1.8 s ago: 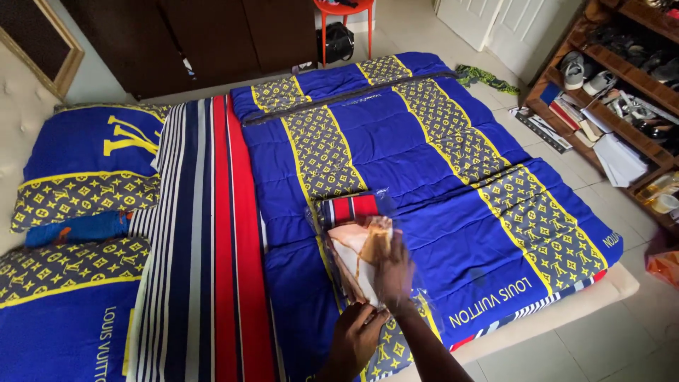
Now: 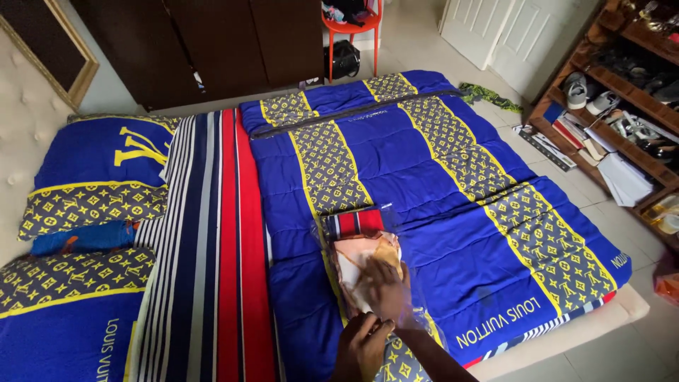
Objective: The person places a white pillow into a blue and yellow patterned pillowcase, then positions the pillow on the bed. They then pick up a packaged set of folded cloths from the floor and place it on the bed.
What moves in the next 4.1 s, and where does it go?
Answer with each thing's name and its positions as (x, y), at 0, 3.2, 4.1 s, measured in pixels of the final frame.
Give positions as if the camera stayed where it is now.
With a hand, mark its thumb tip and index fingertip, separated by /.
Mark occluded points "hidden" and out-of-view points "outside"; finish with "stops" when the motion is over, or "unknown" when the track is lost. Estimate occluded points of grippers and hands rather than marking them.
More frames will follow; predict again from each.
folded peach, tan and white cloth: (367, 267) (358, 250) (365, 259)
left hand: (383, 323)/(394, 321) (374, 340)/(361, 313) (347, 301)/(343, 275)
right hand: (370, 285)/(364, 262) (354, 282)/(358, 252) (403, 275)/(395, 261)

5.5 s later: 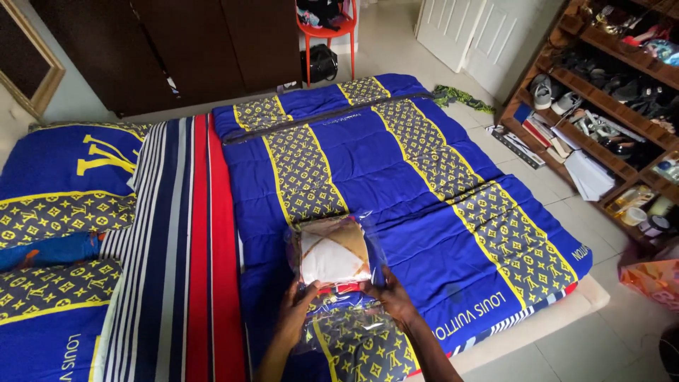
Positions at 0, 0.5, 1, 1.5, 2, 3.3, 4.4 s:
clear plastic bag of folded cloths: (334, 260) (336, 271) (337, 275) (338, 277) (338, 279) (336, 270) (334, 267)
folded peach, tan and white cloth: (334, 253) (336, 263) (336, 266) (337, 266) (338, 273) (336, 267) (334, 264)
left hand: (314, 283)/(304, 275) (304, 322)/(291, 317) (298, 353)/(299, 355) (292, 370)/(288, 367) (314, 339)/(326, 312) (333, 264)/(330, 241) (334, 269)/(331, 245)
right hand: (361, 285)/(365, 266) (393, 314)/(380, 316) (415, 341)/(405, 334) (406, 359)/(413, 364) (367, 320)/(363, 289) (341, 264)/(343, 242) (337, 269)/(337, 246)

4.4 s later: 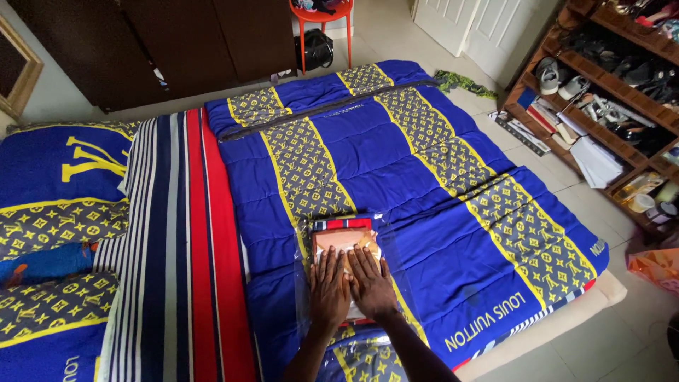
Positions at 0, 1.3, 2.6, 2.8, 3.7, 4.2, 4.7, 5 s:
left hand: (346, 278)/(343, 253) (340, 253)/(336, 233) (346, 296)/(340, 270) (345, 297)/(340, 270) (348, 309)/(341, 280) (354, 315)/(347, 288) stops
right hand: (350, 278)/(349, 252) (345, 255)/(346, 232) (353, 292)/(358, 264) (352, 293)/(358, 262) (355, 313)/(362, 275) (358, 319)/(368, 285) stops

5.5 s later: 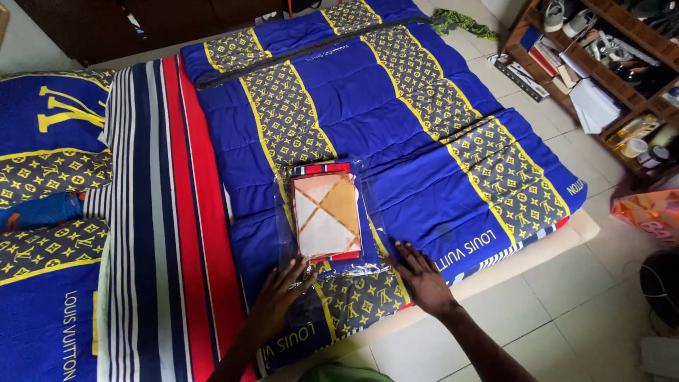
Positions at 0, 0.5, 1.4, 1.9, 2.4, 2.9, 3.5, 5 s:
left hand: (273, 301)/(316, 274) (296, 308)/(310, 284) (287, 279)/(303, 281) (286, 260)/(291, 274) (291, 257)/(291, 268) (282, 257)/(281, 263) (319, 243)/(308, 221) (333, 241)/(312, 218)
right hand: (404, 279)/(385, 256) (386, 290)/(369, 269) (385, 255)/(382, 262) (386, 242)/(385, 259) (387, 252)/(383, 243) (377, 239)/(389, 248) (323, 253)/(319, 228) (342, 246)/(350, 217)

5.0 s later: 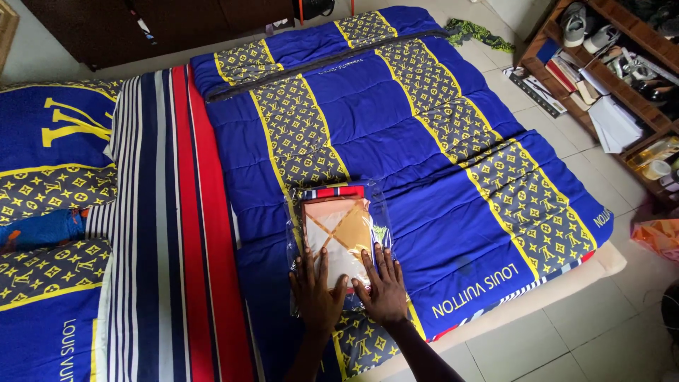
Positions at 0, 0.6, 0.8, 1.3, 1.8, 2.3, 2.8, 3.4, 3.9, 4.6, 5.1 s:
left hand: (346, 276)/(323, 251) (346, 276)/(325, 251) (345, 277)/(325, 251) (335, 250)/(319, 226) (333, 249)/(319, 225) (334, 248)/(320, 223) (334, 247)/(321, 223) (335, 247)/(321, 222) (335, 248)/(320, 224) (325, 211)/(317, 189) (326, 207)/(320, 188)
right hand: (355, 281)/(364, 250) (355, 282)/(364, 251) (355, 282)/(364, 251) (340, 259)/(355, 223) (339, 256)/(352, 223) (339, 255)/(351, 221) (339, 254)/(352, 220) (339, 254)/(352, 220) (339, 255)/(352, 222) (335, 220)/(342, 191) (332, 214)/(340, 188)

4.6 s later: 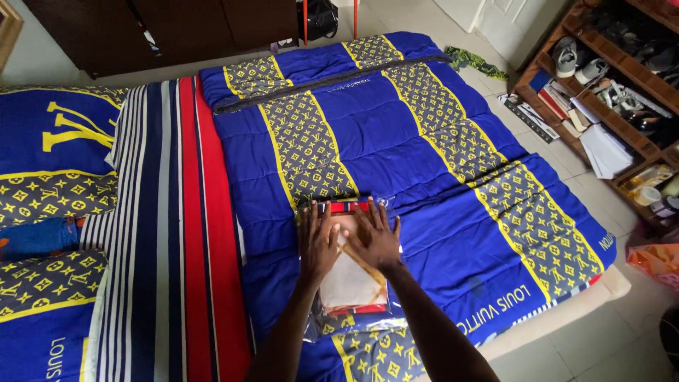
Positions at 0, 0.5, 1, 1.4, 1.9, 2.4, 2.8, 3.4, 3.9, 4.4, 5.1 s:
left hand: (336, 225)/(329, 203) (336, 222)/(332, 202) (340, 221)/(333, 202) (340, 221)/(333, 202) (339, 222)/(333, 202) (338, 221)/(333, 202) (338, 221)/(333, 202) (330, 227)/(327, 206) (343, 259)/(335, 236) stops
right hand: (347, 235)/(355, 206) (343, 229)/(351, 203) (342, 227)/(351, 202) (343, 227)/(352, 202) (343, 226)/(351, 201) (343, 227)/(352, 202) (342, 226)/(353, 202) (349, 231)/(358, 205) (354, 265)/(367, 228) stops

